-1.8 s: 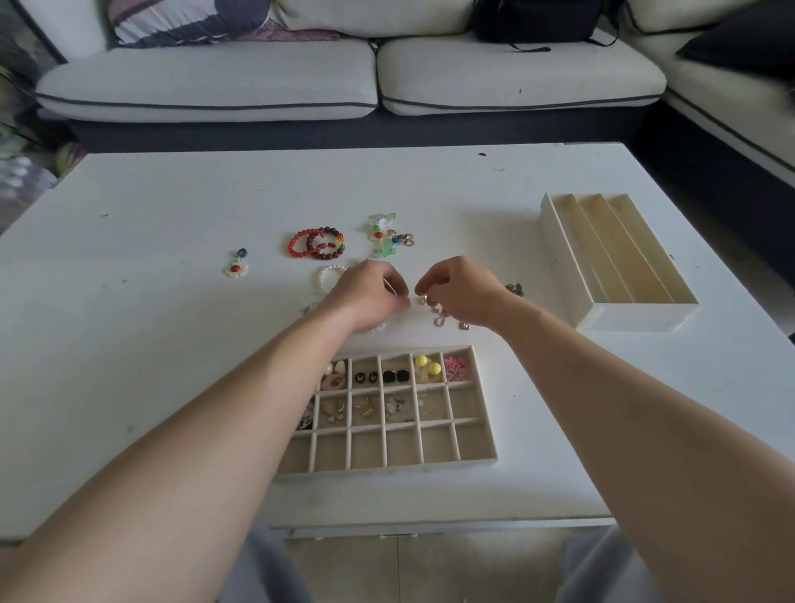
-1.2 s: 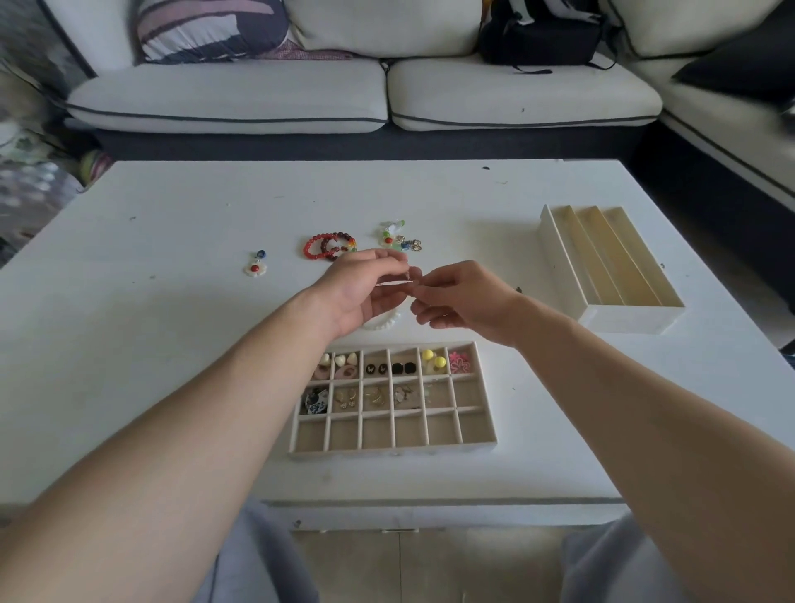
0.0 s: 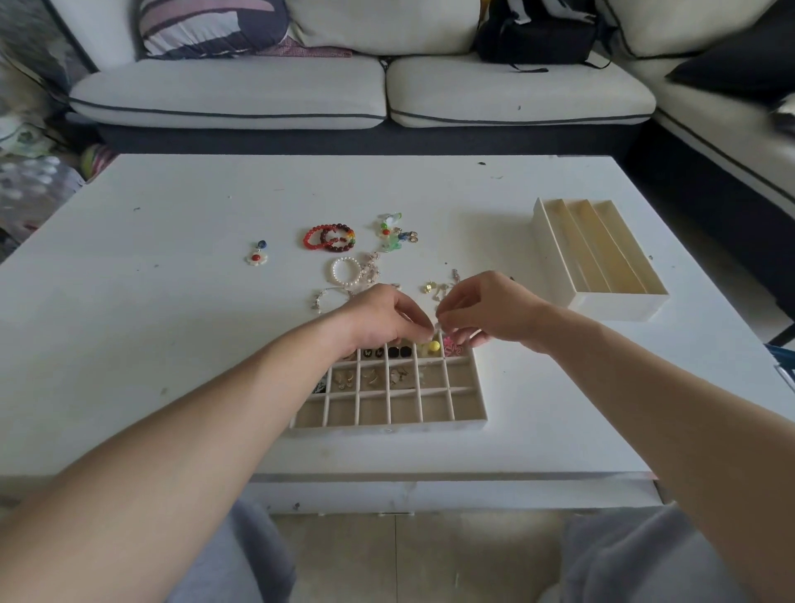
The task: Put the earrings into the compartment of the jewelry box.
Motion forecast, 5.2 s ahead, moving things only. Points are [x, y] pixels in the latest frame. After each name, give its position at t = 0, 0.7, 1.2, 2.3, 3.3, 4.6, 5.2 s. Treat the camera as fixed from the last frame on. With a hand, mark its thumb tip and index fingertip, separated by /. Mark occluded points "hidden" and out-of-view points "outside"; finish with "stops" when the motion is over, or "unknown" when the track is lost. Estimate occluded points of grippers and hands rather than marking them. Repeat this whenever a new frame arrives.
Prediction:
small silver earring: [439, 331] [432, 369] [424, 368] [430, 370] stops
left hand: [435, 338]/[433, 331] [422, 375]/[418, 377] [416, 367]/[413, 364] [409, 362]/[430, 381] [410, 358]/[431, 380] [361, 295]/[365, 284] [364, 278]/[369, 276]
right hand: [445, 325]/[442, 322] [432, 365]/[440, 367] [430, 362]/[432, 366] [430, 358]/[437, 365] [443, 355]/[427, 370] [413, 285]/[391, 276] [413, 277]/[403, 284]

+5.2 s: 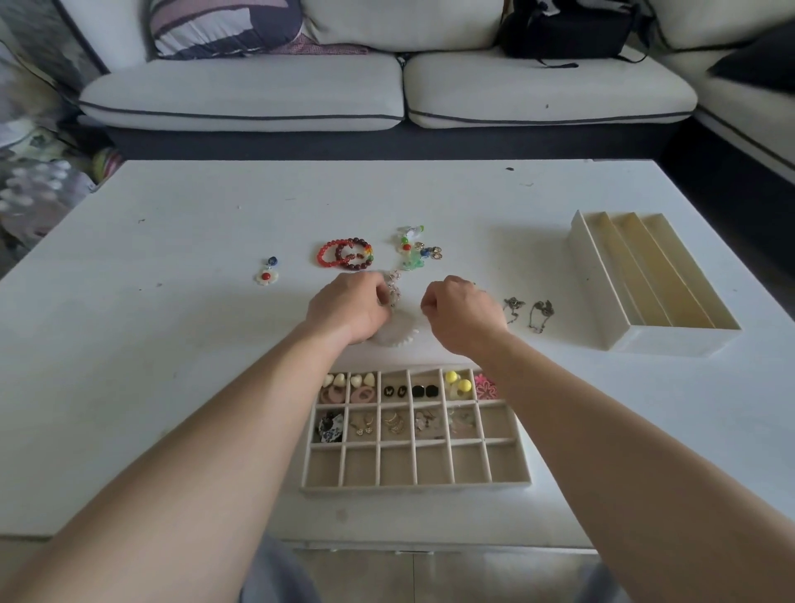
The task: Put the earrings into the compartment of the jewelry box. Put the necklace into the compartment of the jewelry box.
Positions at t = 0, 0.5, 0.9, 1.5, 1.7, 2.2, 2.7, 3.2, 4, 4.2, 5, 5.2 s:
silver heart earring: [425, 307] [440, 291] [485, 301] [500, 352] [490, 353] [494, 385] [491, 408] [480, 414] [468, 421] [432, 418] stops
left hand: [384, 304]/[389, 302] [437, 282]/[437, 286] [479, 299]/[481, 293] [506, 361]/[510, 346] [493, 362]/[495, 352] [506, 378]/[498, 381] [475, 406]/[480, 412] [468, 421]/[467, 418] [449, 422]/[446, 416] [442, 423]/[452, 403] [418, 385]/[436, 388] [378, 358]/[386, 350]
right hand: [438, 303]/[426, 309] [445, 284]/[442, 290] [487, 301]/[485, 304] [499, 360]/[502, 353] [493, 361]/[489, 353] [494, 389]/[500, 386] [501, 414]/[499, 408] [506, 419]/[489, 420] [486, 408]/[479, 418] [496, 408]/[457, 406] [479, 374]/[477, 362] [459, 373]/[462, 357]

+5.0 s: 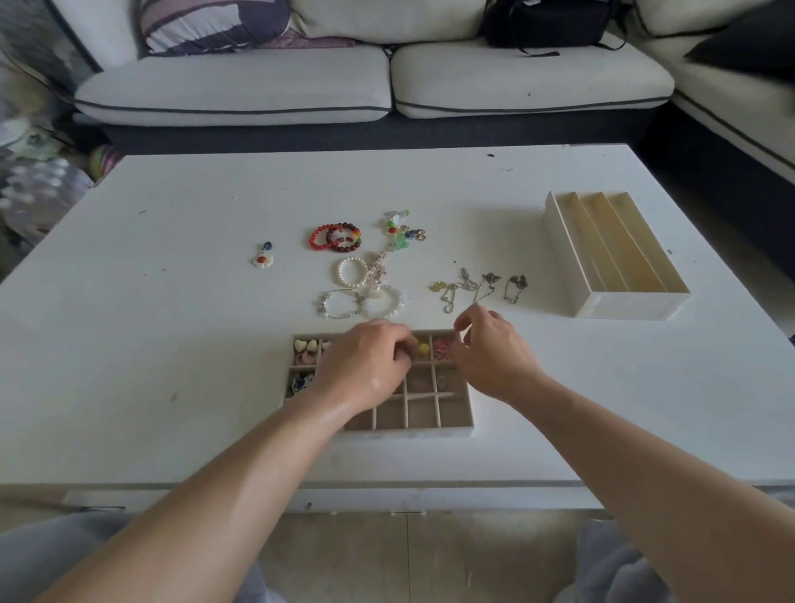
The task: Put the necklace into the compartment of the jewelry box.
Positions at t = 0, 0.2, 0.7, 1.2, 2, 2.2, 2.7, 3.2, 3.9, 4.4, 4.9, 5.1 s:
gold and black earring: [421, 236] [421, 236] [421, 236] [421, 236] [421, 236] [421, 236] [421, 236] [429, 256] [432, 268] [434, 276] stops
pale pink bead bracelet: [376, 271] [376, 271] [376, 271] [376, 271] [376, 271] [376, 271] [376, 271] [376, 271] [376, 271] [376, 271] [376, 271] [357, 280]
green flower earring: [397, 242] [397, 242] [397, 242] [397, 242] [397, 242] [397, 242] [393, 253] [388, 264] stops
red and blue flower earring: [400, 231] [400, 231] [400, 231] [400, 231] [400, 231] [400, 231] [400, 231] [400, 231] [399, 245] [396, 255] stops
white bead bracelet: [380, 302] [380, 302] [379, 299] hidden hidden hidden [352, 318] stops
left hand: [400, 347]/[417, 350] [365, 326]/[372, 319] [380, 283]/[376, 280] [336, 267]/[346, 271] [418, 287]/[425, 266] [426, 291]/[443, 274] [401, 263]/[409, 236] [372, 256]/[387, 260] [380, 241]/[394, 240] [362, 271]/[372, 256] [327, 273]/[350, 267] [352, 281]/[355, 270]
right hand: [455, 337]/[454, 327] [438, 338]/[442, 325] [413, 298]/[404, 297] [403, 317]/[388, 322] [479, 293]/[476, 273] [468, 307]/[457, 290] [441, 258]/[424, 225] [437, 254]/[422, 252] [430, 244]/[405, 245] [446, 275]/[425, 261] [460, 265]/[442, 257] [474, 260]/[450, 256]

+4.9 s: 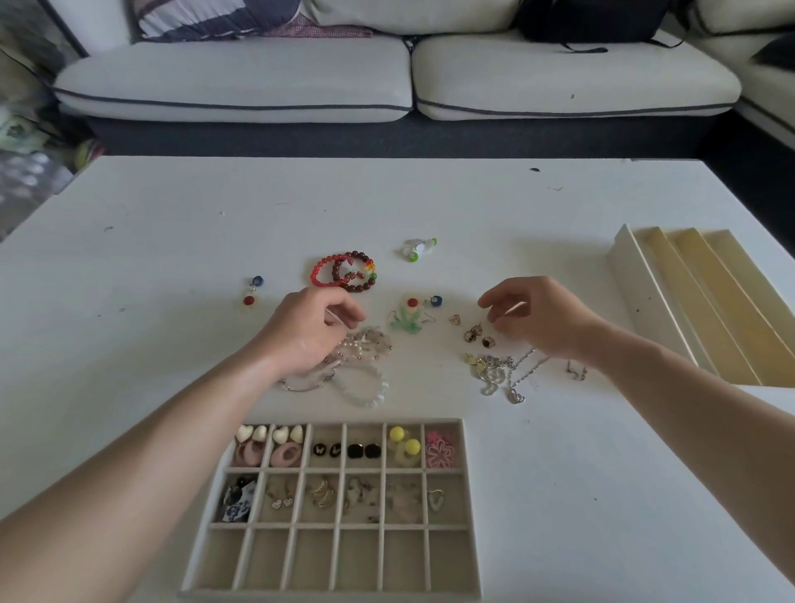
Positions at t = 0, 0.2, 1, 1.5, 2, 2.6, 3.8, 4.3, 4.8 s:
silver heart earring: hidden hidden [402, 288] [376, 344] [404, 319] [442, 451] [437, 489] [451, 504] [454, 505]
pale pink bead bracelet: [365, 344] [372, 346] [408, 317] [423, 357] stops
left hand: [331, 325]/[362, 319] [364, 338]/[369, 324] [394, 294]/[401, 278] [373, 346]/[379, 338] [407, 330]/[399, 321] [397, 457]/[417, 463] [392, 494]/[444, 493] [394, 484]/[447, 493] [403, 484]/[449, 507]
right hand: [507, 321]/[483, 310] [526, 315]/[494, 307] [418, 319]/[406, 310] [424, 337]/[416, 336] [414, 326]/[407, 324] [454, 460]/[455, 466] [462, 476]/[466, 482] [494, 482]/[439, 501] [480, 469]/[443, 493]

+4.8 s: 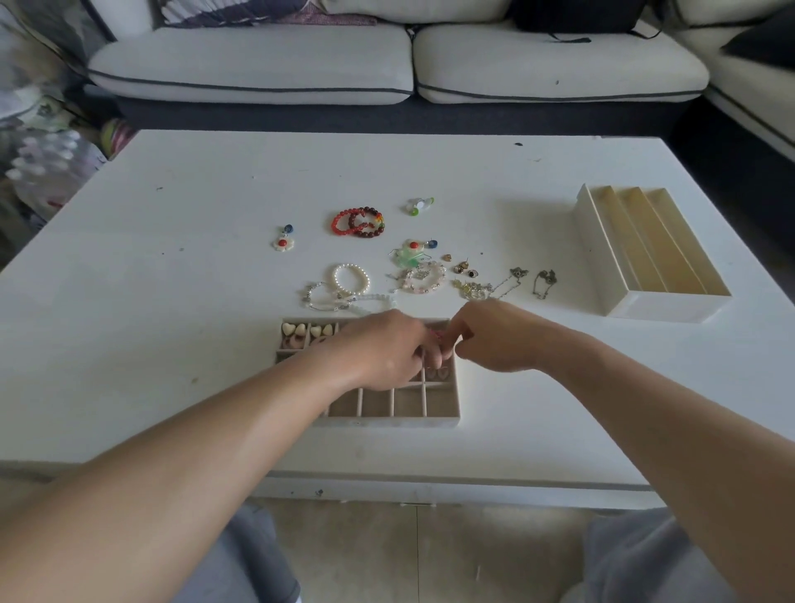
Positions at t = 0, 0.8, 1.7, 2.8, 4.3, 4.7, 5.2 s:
gold and black earring: [460, 267] [461, 266] [411, 259] [334, 306] [276, 331] [276, 379] [282, 399]
left hand: [408, 351]/[440, 370] [425, 266]/[432, 266] [406, 260]/[419, 266] [330, 305]/[334, 310] [272, 337]/[280, 339] [252, 367]/[259, 378] [268, 389]/[272, 401]
right hand: [462, 341]/[436, 358] [472, 274]/[466, 273] [414, 264]/[414, 260] [338, 313]/[337, 309] [280, 331]/[275, 321] [285, 385]/[280, 383] [292, 402]/[280, 397]

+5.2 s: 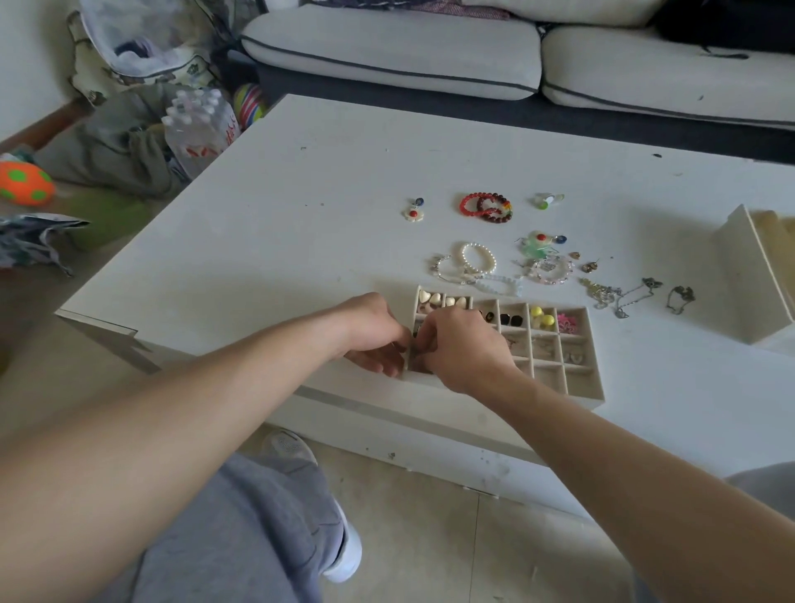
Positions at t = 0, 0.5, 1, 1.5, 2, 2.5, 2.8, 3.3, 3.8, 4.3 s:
gold and black earring: [589, 266] [589, 266] [589, 266] [589, 266] [589, 266] [591, 266] [591, 262] [586, 225] [563, 238] [563, 239]
left hand: [404, 341]/[402, 352] [408, 343]/[407, 354] [425, 351]/[409, 362] [435, 314]/[408, 324] [537, 259]/[513, 273] [551, 249]/[546, 262] [552, 249]/[547, 265] [578, 232]/[577, 221] [556, 248]/[555, 242] [555, 238]/[557, 232]
right hand: [423, 357]/[416, 349] [439, 349]/[426, 342] [455, 338]/[430, 336] [478, 312]/[452, 306] [643, 258]/[611, 248] [594, 268]/[587, 267] [594, 261]/[591, 266] [582, 231]/[588, 231] [562, 248]/[565, 245] [561, 257]/[548, 241]

